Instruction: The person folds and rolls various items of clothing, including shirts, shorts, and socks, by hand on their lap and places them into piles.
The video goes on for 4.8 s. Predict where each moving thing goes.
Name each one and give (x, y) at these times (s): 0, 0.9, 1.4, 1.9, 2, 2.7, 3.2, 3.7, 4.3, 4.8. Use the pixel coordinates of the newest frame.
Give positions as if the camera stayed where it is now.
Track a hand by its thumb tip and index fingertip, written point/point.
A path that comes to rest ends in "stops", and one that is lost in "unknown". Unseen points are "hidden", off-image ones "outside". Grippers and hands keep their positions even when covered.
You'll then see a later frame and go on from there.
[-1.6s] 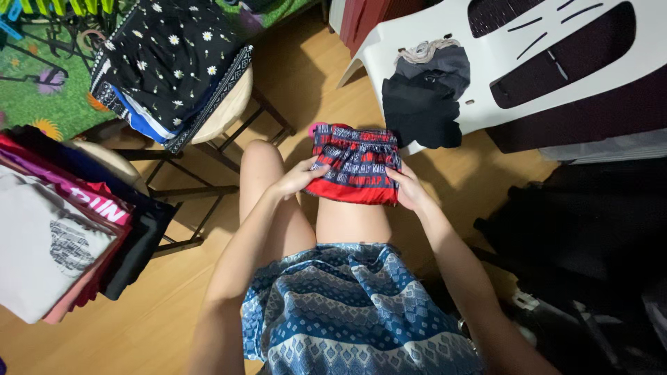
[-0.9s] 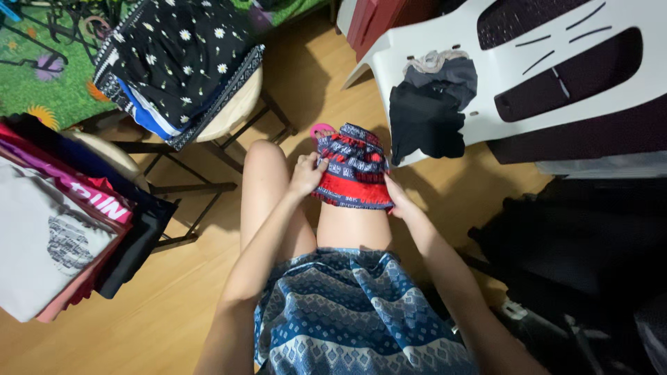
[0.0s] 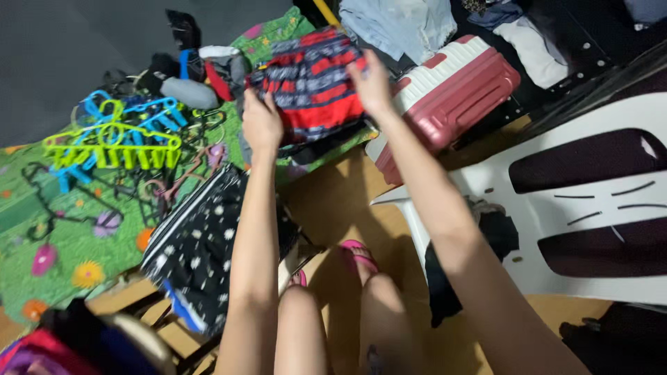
red and navy patterned shorts: (311, 89) (316, 36) (379, 79) (379, 79) (379, 79) (379, 79) (379, 79) (379, 79) hidden hidden
beige striped underwear: (483, 211) (483, 211) (483, 211) (479, 197) (493, 208) (454, 250) (403, 278) (441, 361) (376, 331) (386, 340)
left hand: (271, 91)/(259, 89) (309, 71)/(299, 43) (398, 187)/(395, 175) (487, 230)/(489, 215) (513, 233)/(510, 219) (557, 353)/(550, 321) (342, 305)/(343, 296) outside outside/(359, 364) outside
right hand: (348, 67)/(363, 47) (327, 68)/(332, 35) (436, 199)/(442, 181) (464, 302)/(476, 278) (474, 298)/(481, 273) (493, 281)/(491, 268) (520, 358)/(530, 336) (549, 329)/(533, 327) outside/(412, 361) (438, 374)/(451, 366)

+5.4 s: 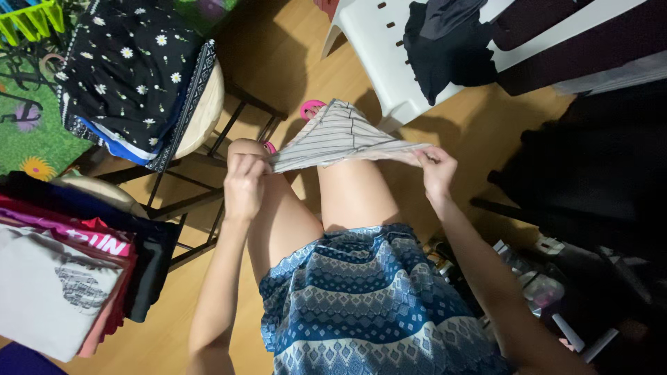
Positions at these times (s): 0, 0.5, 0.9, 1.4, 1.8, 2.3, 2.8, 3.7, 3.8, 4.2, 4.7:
beige striped underwear: (339, 140) (336, 109) (338, 108) (338, 100) (340, 130) (333, 124) (333, 126) (337, 118) (341, 122) (339, 117) (338, 115)
left hand: (256, 172)/(265, 168) (217, 106)/(222, 104) (224, 94)/(227, 91) (226, 113)/(236, 109) (326, 175)/(327, 159) (319, 142)/(321, 138) (329, 157)/(329, 145) (329, 122)/(324, 115) (328, 121)/(327, 115) (330, 122)/(330, 113) (333, 128)/(326, 118)
right hand: (419, 153)/(423, 147) (449, 110)/(445, 96) (442, 93)/(443, 74) (440, 103)/(435, 88) (385, 172)/(382, 151) (359, 137)/(354, 135) (357, 152)/(359, 145) (353, 127)/(354, 121) (353, 130)/(353, 126) (351, 122)/(350, 119) (350, 123)/(352, 118)

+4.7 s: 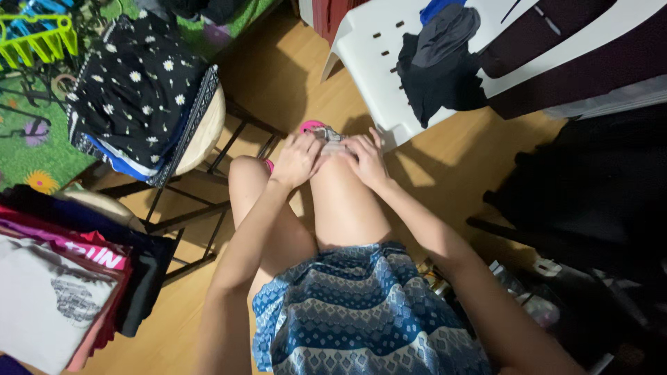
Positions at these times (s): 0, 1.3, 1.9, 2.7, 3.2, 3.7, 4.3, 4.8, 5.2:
beige striped underwear: (332, 142) (324, 151) (338, 138) (341, 150) (351, 145) (326, 148) (336, 155) (349, 145) (336, 148)
left hand: (328, 154)/(322, 145) (318, 142)/(320, 141) (334, 156)/(321, 121) (331, 144)/(323, 137) (347, 151)/(328, 139) (310, 140)/(317, 141) (324, 148)/(333, 141) (338, 146)/(333, 133) (308, 127)/(315, 127)
right hand: (344, 149)/(346, 144) (331, 143)/(325, 135) (339, 143)/(338, 126) (344, 155)/(341, 135) (354, 139)/(347, 140) (349, 140)/(341, 131) (352, 137)/(342, 132) (363, 131)/(369, 111) (355, 146)/(349, 121)

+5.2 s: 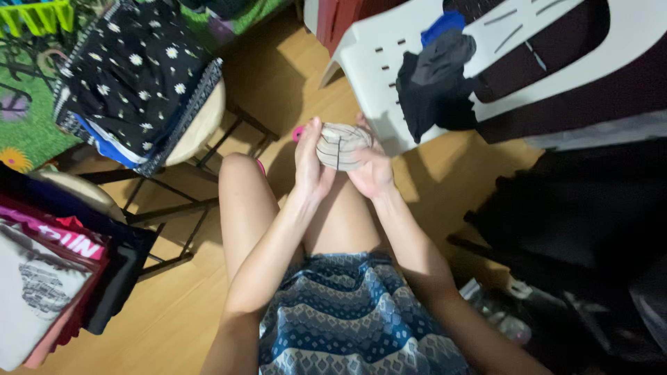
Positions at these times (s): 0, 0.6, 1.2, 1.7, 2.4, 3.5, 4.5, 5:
dark gray boxer briefs: (443, 57) (443, 57) (443, 57) (443, 57) (443, 57) (476, 46) (357, 140) (380, 110)
left hand: (318, 123)/(323, 124) (322, 135)/(328, 130) (329, 142)/(335, 137) (345, 155)/(342, 142) (331, 96)/(333, 90) (395, 106)/(384, 64) (294, 101)/(290, 105) (275, 117)/(264, 105)
right hand: (362, 147)/(358, 121) (356, 140)/(361, 123) (378, 129)/(373, 126) (371, 130)/(376, 116) (385, 122)/(383, 115) (538, 6)/outside (444, 97)/(443, 98) (500, 95)/(485, 102)

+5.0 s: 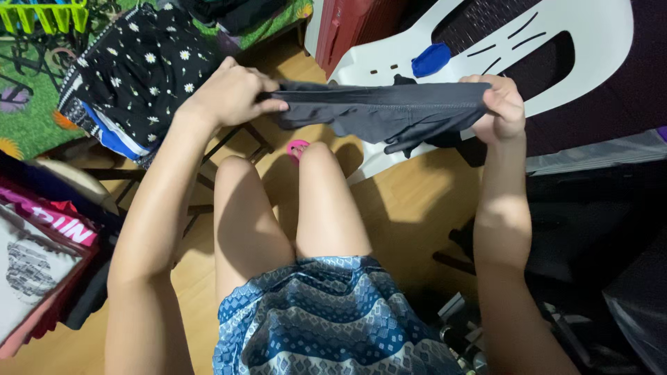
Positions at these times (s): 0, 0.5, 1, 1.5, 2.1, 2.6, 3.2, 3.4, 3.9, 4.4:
dark gray boxer briefs: (380, 110) (383, 177) (327, 184) (330, 198) (330, 204) (335, 191) (333, 193) (332, 193) (332, 177) (344, 164)
left hand: (283, 109)/(273, 98) (266, 162)/(258, 148) (263, 144)/(267, 134) (315, 178)/(318, 152) (301, 198)/(301, 189) (312, 191)/(314, 176) (317, 188)/(304, 182) (328, 198)/(313, 189) (329, 181)/(327, 168) (344, 173)/(340, 150)
right hand: (488, 98)/(475, 105) (486, 173)/(484, 165) (394, 158)/(393, 153) (344, 178)/(342, 158) (348, 201)/(342, 191) (358, 188)/(356, 173) (357, 207)/(359, 189) (353, 198)/(356, 183) (350, 180)/(347, 150) (343, 172)/(353, 140)

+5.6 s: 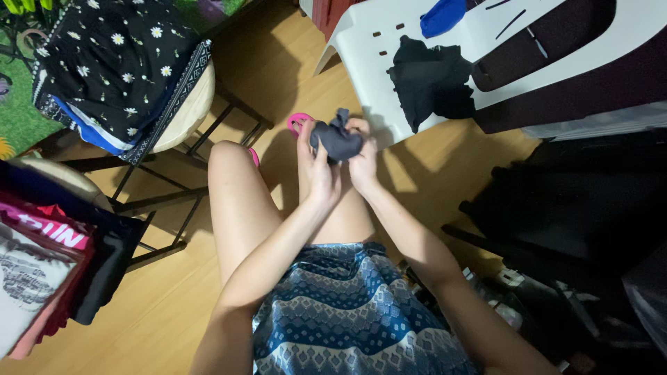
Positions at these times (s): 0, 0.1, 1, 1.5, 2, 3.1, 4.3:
dark gray boxer briefs: (337, 139) (332, 136) (359, 137) (327, 129) (357, 138) (368, 144) (407, 42)
black underwear: (430, 80) (430, 80) (430, 80) (430, 80) (430, 80) (430, 80) (522, 16)
left hand: (325, 137)/(310, 123) (316, 130)/(312, 119) (348, 139)/(329, 121) (313, 129)/(300, 124) (344, 139)/(330, 113) (346, 125)/(354, 124) (404, 44)/(379, 32)
right hand: (345, 140)/(345, 135) (341, 142)/(340, 129) (385, 119)/(367, 119) (338, 144)/(365, 111) (393, 115)/(365, 112) (400, 130)/(383, 122) (559, 8)/outside

